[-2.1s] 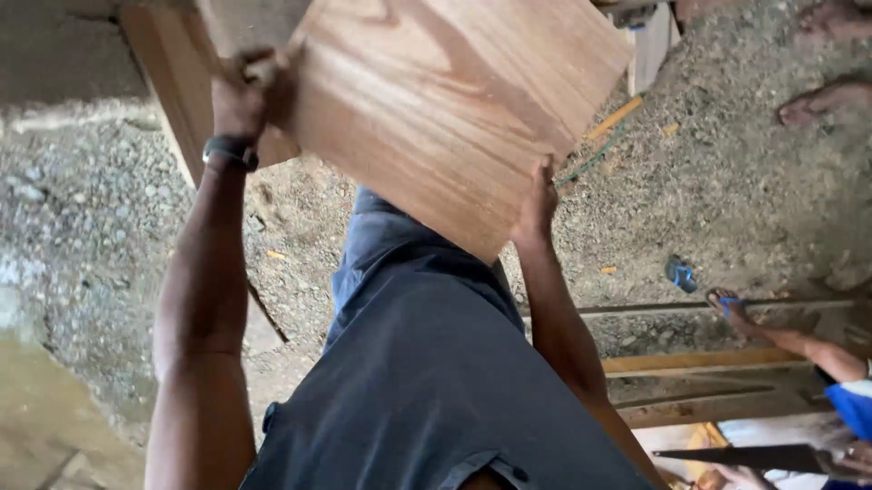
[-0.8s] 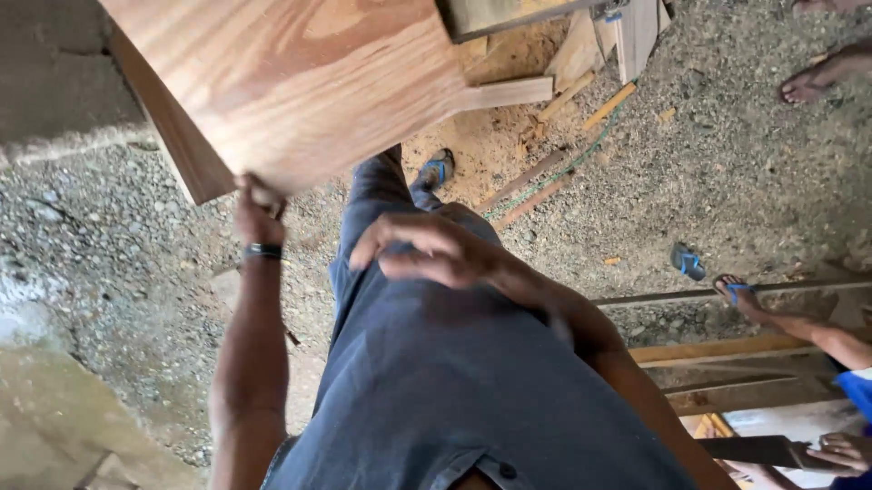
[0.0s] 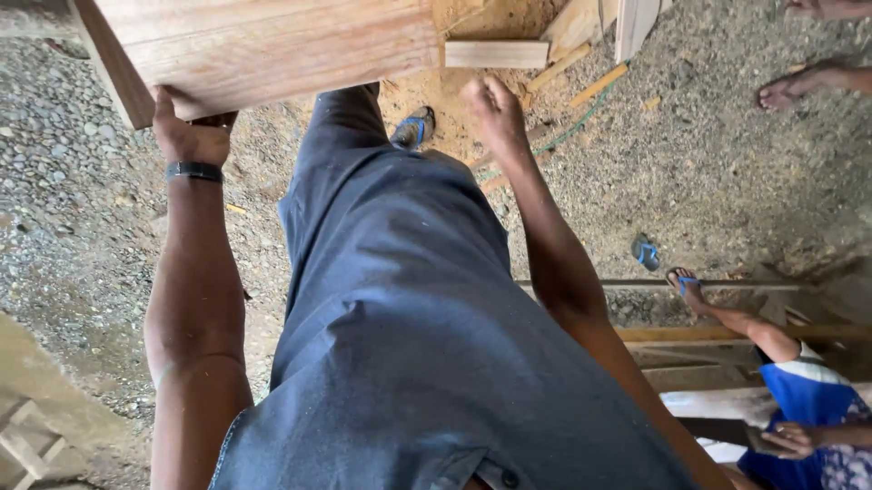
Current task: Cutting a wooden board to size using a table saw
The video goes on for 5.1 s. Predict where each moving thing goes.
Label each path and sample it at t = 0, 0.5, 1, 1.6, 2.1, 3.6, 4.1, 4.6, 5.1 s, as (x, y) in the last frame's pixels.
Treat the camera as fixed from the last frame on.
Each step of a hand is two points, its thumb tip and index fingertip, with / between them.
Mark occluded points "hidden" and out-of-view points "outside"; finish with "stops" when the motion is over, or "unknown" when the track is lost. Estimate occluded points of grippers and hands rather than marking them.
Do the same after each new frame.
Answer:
square wooden board with reddish grain: (272, 38) outside outside outside outside outside outside outside outside
left hand: (158, 88)/(188, 89) (166, 67)/(159, 79) (190, 4)/outside (251, 27)/outside outside outside outside outside outside
right hand: (465, 88)/(463, 88) (405, 73)/(445, 13) (434, 32)/outside (464, 5)/outside outside unknown

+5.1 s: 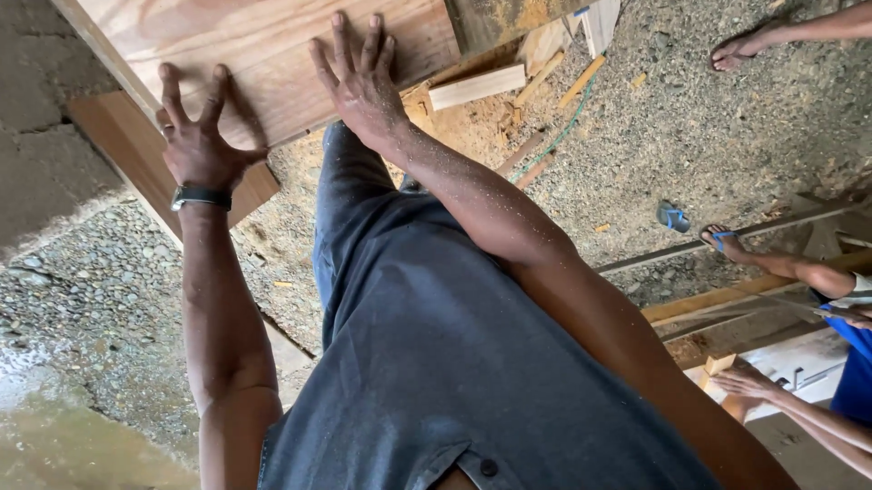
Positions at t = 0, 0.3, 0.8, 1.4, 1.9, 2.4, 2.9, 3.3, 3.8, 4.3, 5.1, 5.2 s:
square wooden board with reddish grain: (259, 44) (265, 57) (253, 28) (250, 20) (244, 5) outside outside outside outside outside outside outside
left hand: (269, 152)/(217, 66) (269, 148)/(216, 62) (269, 144)/(211, 53) (272, 136)/(222, 51) (272, 135)/(217, 44) (204, 41)/outside (204, 49)/outside (209, 57)/(108, 8) (211, 62)/(106, 11) (207, 56)/(104, 6) (200, 47)/outside (199, 48)/outside
right hand: (334, 80)/(308, 41) (343, 79)/(311, 37) (334, 69)/(305, 28) (335, 56)/(303, 21) (349, 58)/(317, 0) (396, 85)/outside (396, 70)/outside (401, 75)/outside (399, 34)/outside (402, 74)/outside (406, 64)/outside (403, 65)/outside

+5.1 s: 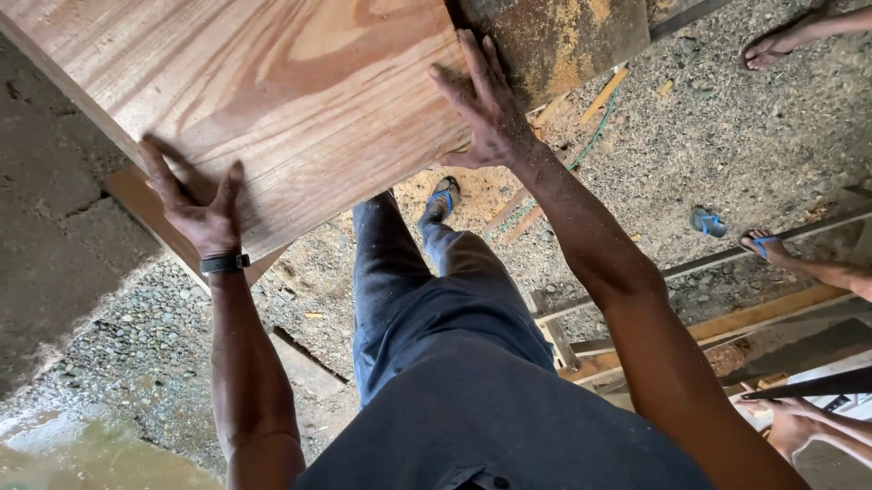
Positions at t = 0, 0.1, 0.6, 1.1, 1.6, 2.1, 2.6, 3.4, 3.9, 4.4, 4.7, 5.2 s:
square wooden board with reddish grain: (252, 88) (252, 89) (255, 88) (259, 80) (257, 77) (258, 70) (248, 75) (268, 91) (273, 88) (298, 121) (299, 106) (300, 103)
left hand: (238, 163)/(143, 141) (237, 164)/(144, 142) (234, 162)/(141, 140) (231, 160)/(141, 137) (231, 158)/(142, 137) (228, 155)/(138, 134) (359, 223)/(319, 135) (344, 215)/(311, 118) (339, 209)/(305, 112) (342, 200)/(308, 105) (340, 193)/(309, 98) (341, 185)/(310, 88)
right hand: (441, 163)/(438, 72) (438, 164)/(437, 72) (437, 164)/(436, 69) (435, 161)/(435, 65) (437, 154)/(439, 61) (435, 154)/(432, 56) (426, 158)/(428, 61) (422, 147)/(425, 56) (407, 151)/(353, 138) (384, 144)/(343, 113) (385, 144)/(342, 105) (377, 134)/(343, 101)

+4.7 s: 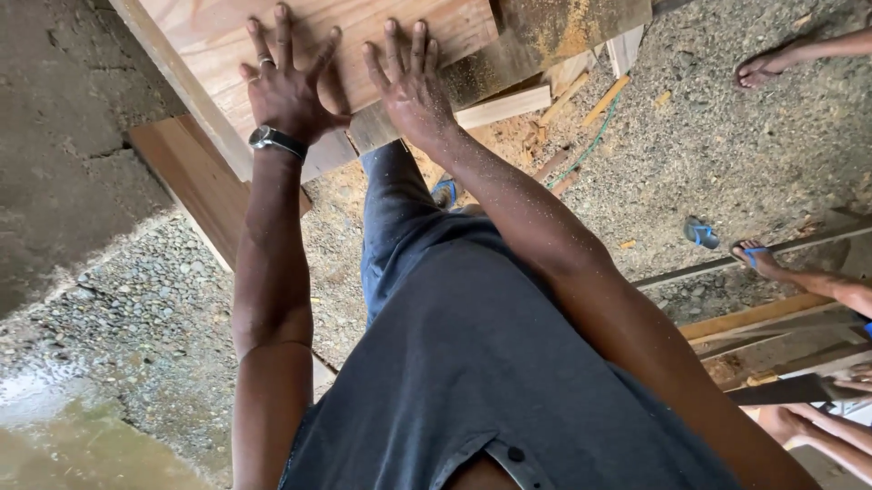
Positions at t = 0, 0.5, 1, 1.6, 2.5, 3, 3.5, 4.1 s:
square wooden board with reddish grain: (324, 38) (326, 35) (317, 32) (314, 26) outside outside (307, 4) (313, 15)
left hand: (355, 127)/(335, 27) (356, 120)/(337, 19) (355, 115)/(336, 13) (353, 108)/(333, 4) (341, 102)/outside (339, 93)/outside (335, 85)/outside (334, 74)/outside
right hand: (399, 91)/(364, 42) (392, 81)/(366, 34) (389, 67)/(364, 29) (385, 64)/(361, 21) (392, 48)/(338, 16) (391, 36)/(330, 5) (405, 44)/(333, 3) (381, 22)/outside

